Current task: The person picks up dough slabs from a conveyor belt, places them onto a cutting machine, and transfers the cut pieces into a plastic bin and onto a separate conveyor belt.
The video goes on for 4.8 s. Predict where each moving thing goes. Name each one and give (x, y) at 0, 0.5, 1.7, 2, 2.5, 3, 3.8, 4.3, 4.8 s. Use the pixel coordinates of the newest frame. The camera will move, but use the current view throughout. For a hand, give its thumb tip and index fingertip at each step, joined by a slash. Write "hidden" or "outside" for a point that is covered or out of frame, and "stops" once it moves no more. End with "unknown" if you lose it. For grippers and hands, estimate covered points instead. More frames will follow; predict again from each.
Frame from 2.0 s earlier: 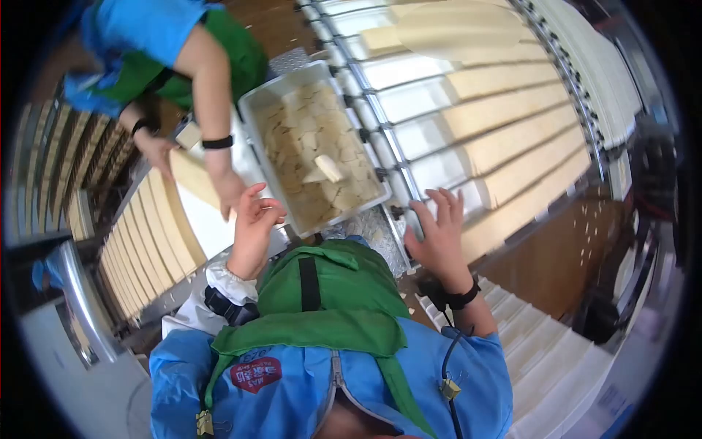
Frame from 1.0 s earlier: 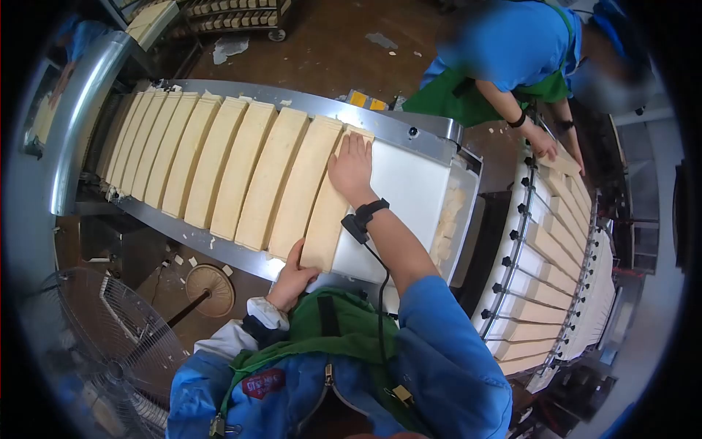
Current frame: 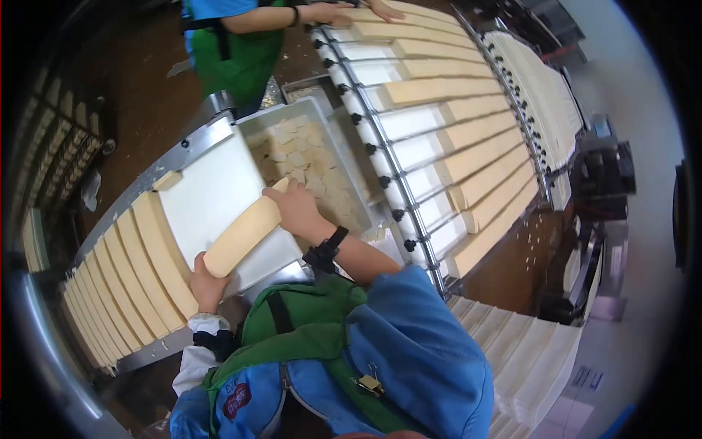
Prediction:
long dough slab: (246, 230) (383, 129) (435, 116) stops
long dough slab: (145, 270) (145, 270) (145, 270) (145, 270) (145, 270) (145, 270) (176, 261) (216, 238) (290, 229)
short dough block: hidden hidden (413, 120) (445, 135) (451, 136) hidden hidden hidden hidden
left hand: (229, 275)/(206, 252) (360, 157)/(346, 124) (355, 131)/(340, 108) (323, 183)/(306, 161) (343, 212)/(332, 190) (240, 279)/(219, 273) (201, 308)/(185, 297) (220, 297)/(193, 269) (255, 270)/(239, 244)
right hand: (281, 209)/(267, 193) (419, 125)/(414, 97) (409, 132)/(423, 112) (442, 144)/(453, 129) (442, 143)/(474, 128) (325, 154)/(330, 122) (142, 227)/(138, 202) (215, 200)/(235, 164) (334, 216)/(325, 192)

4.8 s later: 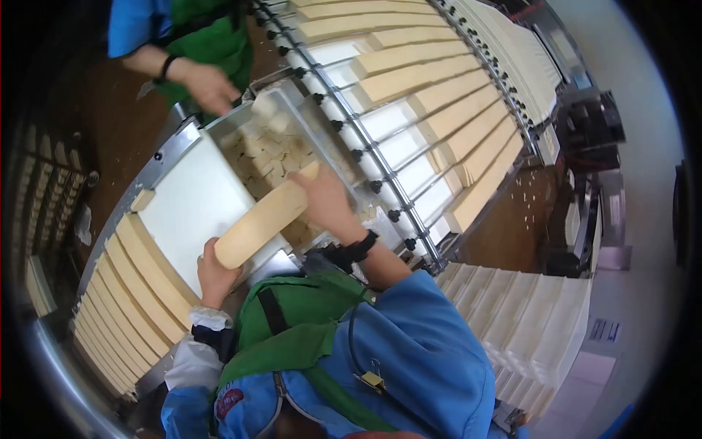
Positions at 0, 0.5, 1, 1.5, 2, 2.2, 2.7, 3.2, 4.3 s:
long dough slab: (264, 217) (366, 128) (388, 119) (393, 116) (420, 110) stops
long dough slab: (140, 283) (140, 283) (140, 283) (140, 283) (140, 283) (140, 283) (140, 283) (140, 283) (181, 264)
short dough block: hidden hidden hidden (353, 128) (355, 159) (410, 145) (416, 136) hidden hidden
left hand: (239, 266)/(219, 242) (345, 157)/(325, 119) (357, 131)/(328, 112) (336, 145)/(324, 122) (269, 172)/(251, 142) (291, 186)/(268, 160) (316, 192)/(301, 167) (238, 255)/(219, 246) (204, 312)/(185, 301)
right hand: (306, 197)/(292, 175) (398, 131)/(386, 103) (390, 131)/(395, 124) (356, 139)/(378, 102) (378, 160)/(355, 135) (409, 163)/(424, 117) (403, 141)/(433, 121) (348, 145)/(353, 115) (136, 241)/(131, 216)

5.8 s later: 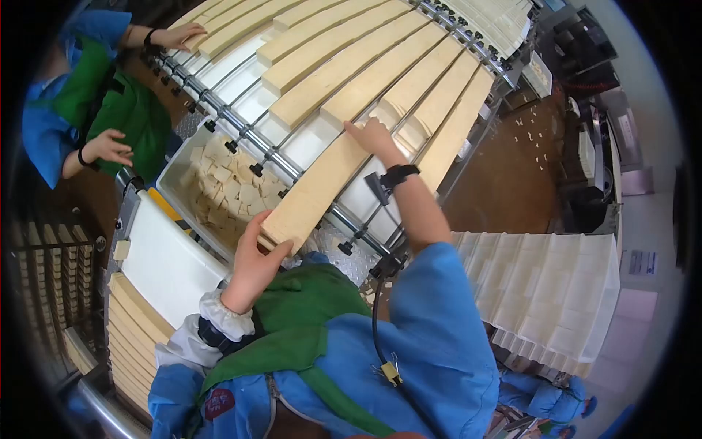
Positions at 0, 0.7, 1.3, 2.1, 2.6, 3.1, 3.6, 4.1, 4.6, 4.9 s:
long dough slab: (316, 189) (339, 163) (343, 154) (375, 126) hidden hidden hidden hidden hidden hidden
long dough slab: (146, 331) (146, 331) (146, 331) (146, 331) (146, 331) (146, 331) (157, 300) (160, 277) (185, 263) (298, 215)
short dough block: hidden hidden (317, 184) (313, 130) hidden hidden hidden hidden hidden hidden
left hand: (289, 244)/(275, 214) (317, 201)/(294, 174) (304, 209)/(291, 180) (222, 265)/(203, 245) (200, 293)/(188, 281) (184, 327)/(174, 329) (181, 333)/(171, 329) (186, 317)/(168, 310) (185, 304)/(166, 289) (268, 279)/(255, 235)
right hand: (343, 129)/(364, 125) (351, 153)/(366, 143) (320, 195)/(340, 158) (307, 143)/(325, 104) (280, 134)/(291, 94) (134, 286)/(121, 274) (128, 287)/(117, 271) (137, 252)/(134, 226) (199, 235)/(184, 224) (354, 181)/(343, 151)

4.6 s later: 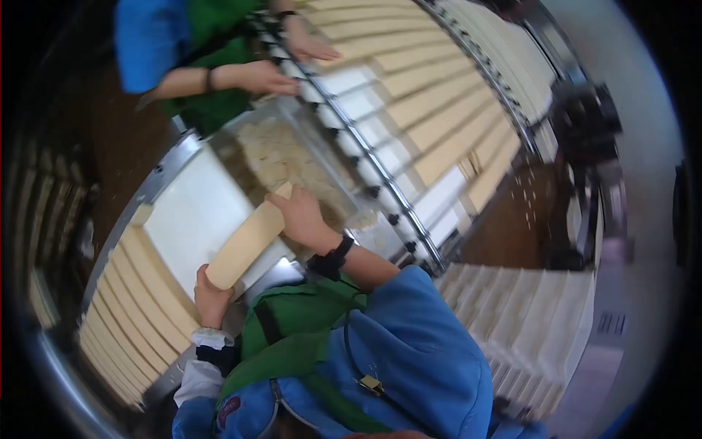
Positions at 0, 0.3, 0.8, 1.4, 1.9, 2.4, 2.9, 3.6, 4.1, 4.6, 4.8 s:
long dough slab: (248, 240) (421, 216) (453, 205) (464, 194) (469, 188) (462, 183) stops
long dough slab: (156, 292) (156, 292) (156, 292) (156, 292) (156, 292) (156, 292) (156, 292) (191, 274) (204, 261) (232, 251) (303, 229)
left hand: (232, 287)/(209, 265) (384, 267)/(372, 226) (436, 241)/(425, 219) (430, 221)/(430, 199) (424, 219)/(419, 198) (334, 215)/(308, 201) (260, 277)/(238, 268) (213, 331)/(192, 325) (213, 315)/(191, 302) (222, 301)/(199, 283) (277, 282)/(256, 247)
right hand: (285, 213)/(271, 197) (448, 202)/(450, 176) (455, 163)/(465, 168) (461, 168)/(472, 160) (436, 212)/(444, 189) (417, 213)/(426, 184) (305, 252)/(289, 224) (138, 261)/(128, 240) (153, 231)/(154, 205) (256, 221)/(242, 208) (356, 210)/(353, 184)

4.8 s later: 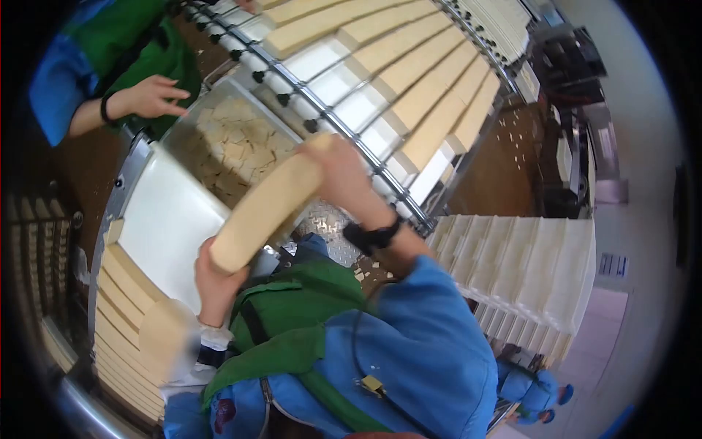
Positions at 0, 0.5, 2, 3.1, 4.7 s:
long dough slab: (269, 205) (414, 214) (433, 163) (433, 163) hidden
left hand: (242, 270)/(215, 238) (430, 265)/(409, 233) (360, 203)/(348, 171) (330, 273)/(324, 254) (500, 335)/(498, 334)
right hand: (309, 179)/(299, 151) (449, 187)/(438, 163) (383, 110)/(405, 76) (409, 220)/(426, 203) (433, 368)/(431, 367)

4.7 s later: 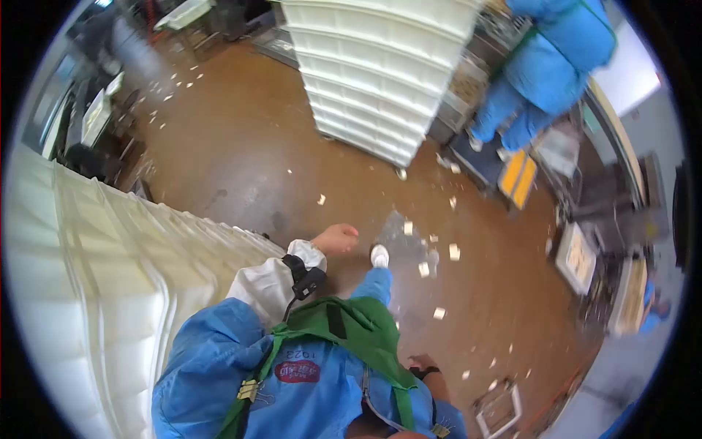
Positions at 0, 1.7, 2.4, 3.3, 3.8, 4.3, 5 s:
left hand: (354, 241)/(355, 234) (131, 65)/(129, 68) (121, 70)/(120, 73) (112, 61)/(112, 63) (101, 66)/(101, 68) (92, 77)/(92, 79) (91, 81)/(92, 82)
right hand: (410, 358)/(411, 350) (211, 41)/(215, 40) (153, 24)/(154, 24) (126, 39)/(127, 40) (105, 60)/(105, 61) (71, 86)/(70, 88) (56, 119)/(56, 120)

